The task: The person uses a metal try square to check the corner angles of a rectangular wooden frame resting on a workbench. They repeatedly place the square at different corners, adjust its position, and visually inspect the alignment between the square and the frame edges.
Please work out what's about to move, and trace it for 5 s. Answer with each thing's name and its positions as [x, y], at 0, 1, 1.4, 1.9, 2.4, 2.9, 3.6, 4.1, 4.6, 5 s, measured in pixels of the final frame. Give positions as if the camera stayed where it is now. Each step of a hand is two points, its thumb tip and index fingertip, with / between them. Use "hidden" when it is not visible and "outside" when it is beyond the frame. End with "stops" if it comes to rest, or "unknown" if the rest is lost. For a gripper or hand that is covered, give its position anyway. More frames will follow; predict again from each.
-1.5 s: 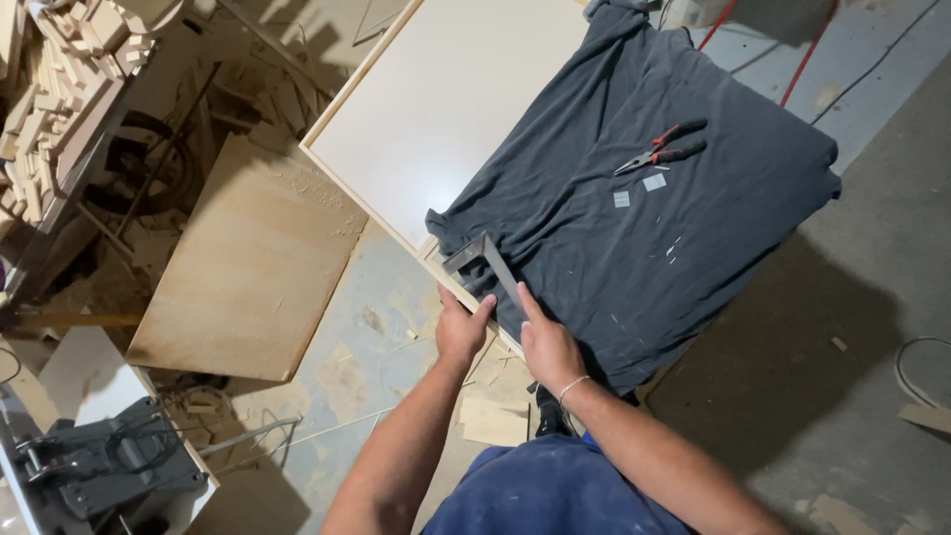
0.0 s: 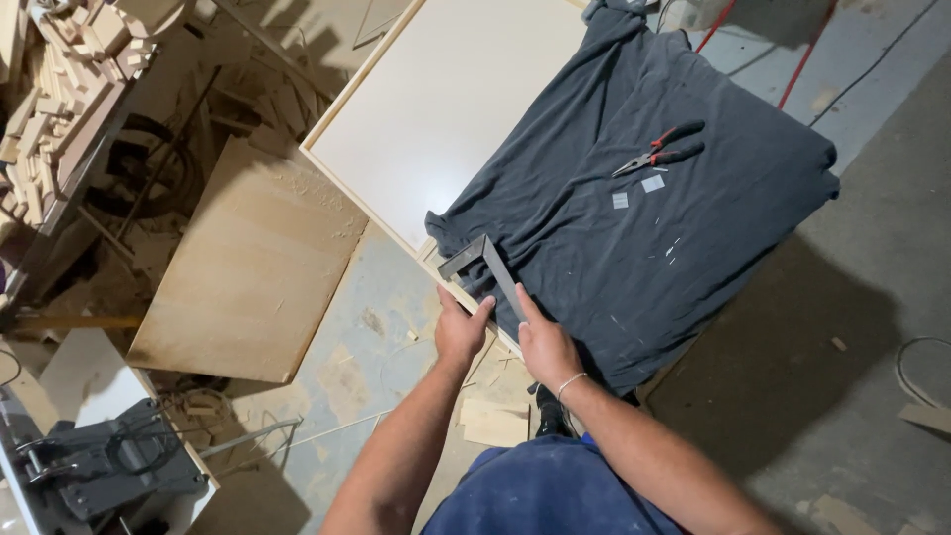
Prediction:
metal try square: [495, 265] [497, 264] [497, 265] [498, 265] [498, 262] [645, 318] [625, 362] [621, 363] [628, 364] [633, 363]
left hand: [495, 300]/[441, 286] [494, 301]/[440, 286] [496, 299]/[441, 286] [495, 300]/[440, 286] [497, 299]/[440, 284] [532, 350]/[497, 302] [586, 391]/[533, 342] [602, 400]/[539, 337] stops
right hand: [524, 327]/[517, 285] [524, 327]/[518, 285] [524, 326]/[518, 282] [524, 327]/[518, 284] [522, 328]/[518, 286] [654, 385]/[664, 340] [676, 432]/[659, 382] [672, 427]/[651, 381] [679, 431]/[657, 384] [680, 432]/[663, 382]

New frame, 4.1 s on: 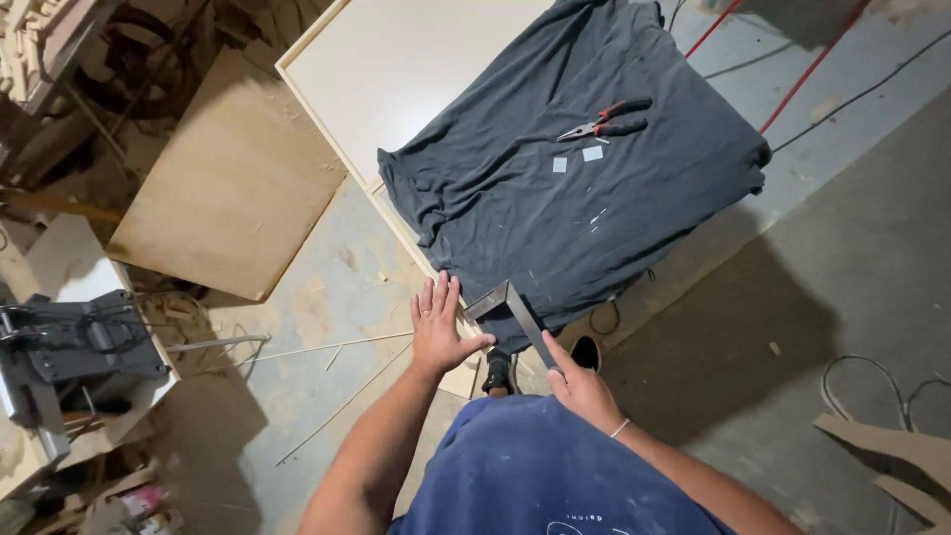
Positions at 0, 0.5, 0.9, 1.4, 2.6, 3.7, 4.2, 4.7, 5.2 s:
metal try square: [523, 315] [527, 317] [531, 317] [526, 317] [598, 319] [797, 88] [660, 72] [640, 22] [602, 54]
dark grey cloth: [568, 175] [568, 175] [568, 175] [568, 175] [568, 175] [568, 175] [568, 175] [568, 175] [549, 161]
left hand: [498, 344]/[455, 280] [500, 346]/[457, 281] [500, 346]/[456, 282] [501, 345]/[457, 281] [497, 296]/[477, 289] [534, 310]/[504, 304] [595, 223]/[589, 224] [602, 216]/[596, 216] [558, 296]/[557, 301]
right hand: [553, 378]/[545, 335] [556, 381]/[547, 338] [557, 382]/[551, 337] [556, 380]/[549, 334] [616, 394]/[629, 341] [785, 153]/[772, 158] [687, 126]/[696, 133] [673, 53]/[645, 51] [641, 85]/[618, 75]

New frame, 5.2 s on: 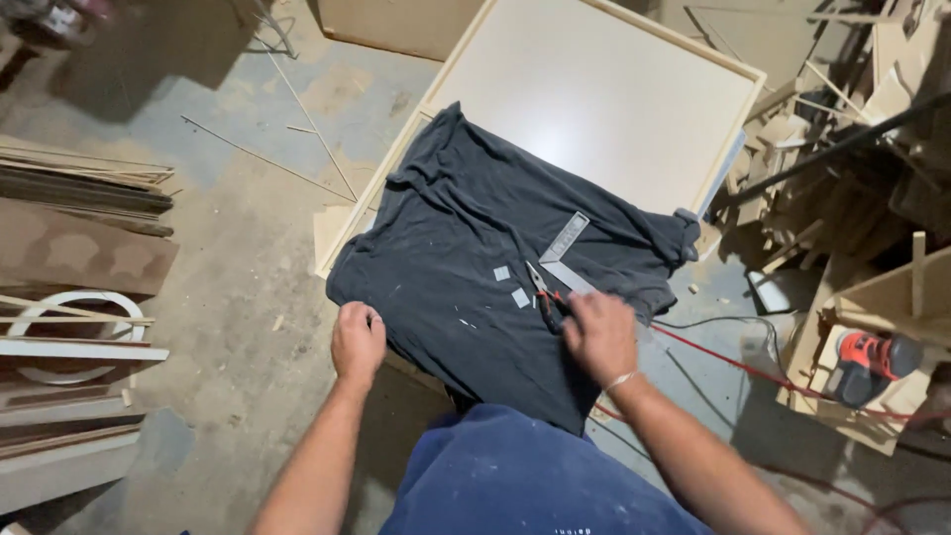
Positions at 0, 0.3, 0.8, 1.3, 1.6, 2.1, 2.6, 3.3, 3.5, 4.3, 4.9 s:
metal try square: [569, 276] [569, 276] [569, 276] [569, 276] [569, 276] [567, 284] [557, 281] [413, 253] [396, 252] [392, 244] [388, 251]
dark grey cloth: [498, 267] [494, 266] [504, 261] [516, 263] stops
left hand: [376, 321]/[372, 322] [392, 310]/[388, 307] [428, 290]/[429, 299] [406, 312]/[406, 320] [359, 314]/[363, 318] [336, 297]/[337, 285] [354, 288]/[353, 306] [354, 293]/[353, 297] [353, 294]/[351, 297] [348, 290]/[340, 300] [347, 291]/[343, 295]
right hand: [568, 322]/[570, 299] [481, 401]/[486, 391] [491, 408]/[498, 404] [543, 314]/[552, 301] [585, 312]/[593, 296] [615, 331]/[625, 320] [614, 334]/[620, 312] [458, 307]/[445, 267] [443, 302]/[428, 264] [438, 293]/[424, 256] [435, 297]/[419, 260]

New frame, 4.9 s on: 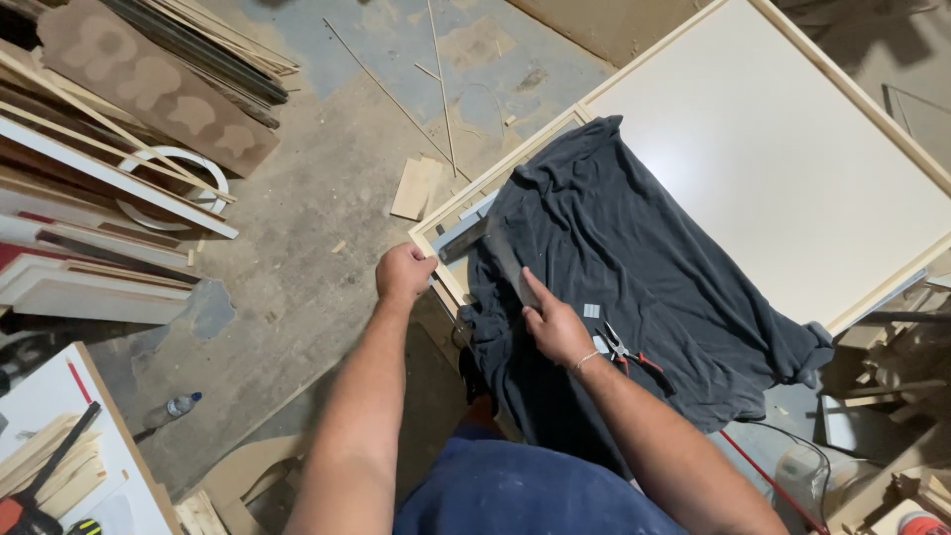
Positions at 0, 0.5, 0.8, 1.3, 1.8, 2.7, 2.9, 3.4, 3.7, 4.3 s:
metal try square: [507, 256] [506, 257] [502, 258] [512, 252] [505, 256] [502, 259] [502, 259] [501, 261] [513, 265] [507, 276]
right hand: [525, 312]/[523, 267] [521, 316]/[523, 271] [520, 319]/[521, 274] [526, 314]/[529, 270] [521, 316]/[522, 274] [520, 319]/[523, 278] [517, 322]/[521, 281] [517, 323]/[521, 280] [514, 330]/[525, 289] [506, 340]/[514, 297]

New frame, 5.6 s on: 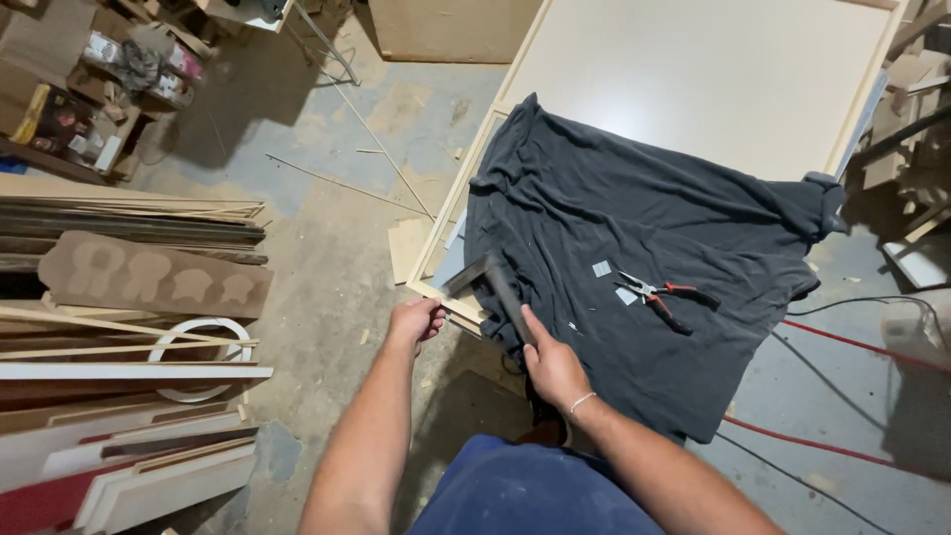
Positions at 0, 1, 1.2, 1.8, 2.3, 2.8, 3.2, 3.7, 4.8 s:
metal try square: [504, 290] [500, 291] [498, 289] [499, 288] [501, 283] [497, 282] [570, 261] [738, 251] [764, 228]
left hand: [440, 302]/[440, 304] [439, 302]/[440, 304] [439, 301]/[440, 305] [440, 301]/[440, 305] [439, 302]/[440, 305] [435, 306]/[438, 303] [445, 304]/[442, 307] [520, 326]/[502, 315] [575, 331]/[570, 332]
right hand: [530, 348]/[525, 305] [529, 344]/[523, 305] [527, 343]/[520, 303] [527, 343]/[521, 303] [528, 341]/[523, 298] [527, 340]/[520, 299] [575, 332]/[582, 288] [738, 315]/[753, 273] [768, 285]/[766, 244]

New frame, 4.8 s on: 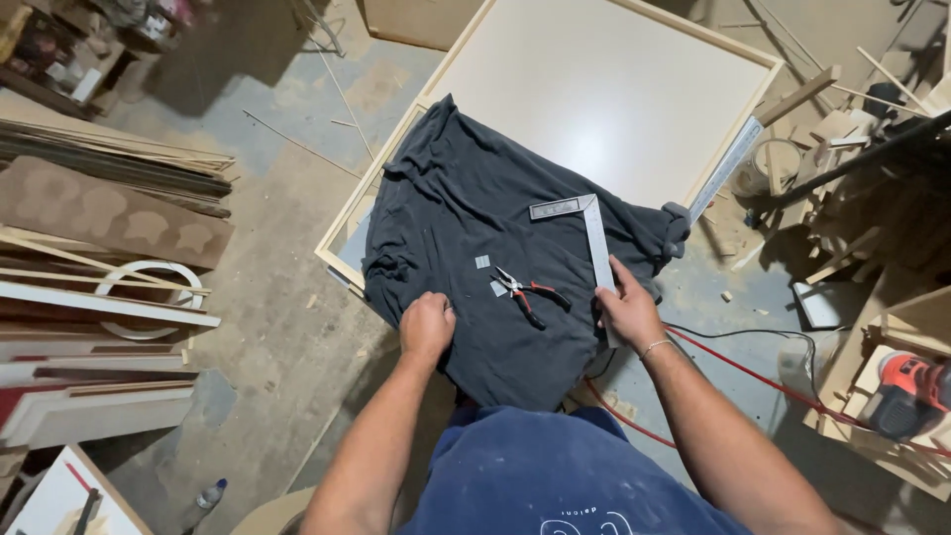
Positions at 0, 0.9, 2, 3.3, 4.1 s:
metal try square: [597, 242] [595, 243] [595, 243] [615, 223] [518, 241]
left hand: [449, 312]/[444, 313] [475, 334]/[478, 340] [462, 338]/[465, 339] [416, 314]/[417, 312] [456, 336]/[444, 321]
right hand: [598, 292]/[608, 257] [562, 313]/[557, 289] [480, 353]/[477, 356] [633, 284]/[633, 275] [573, 303]/[563, 302]

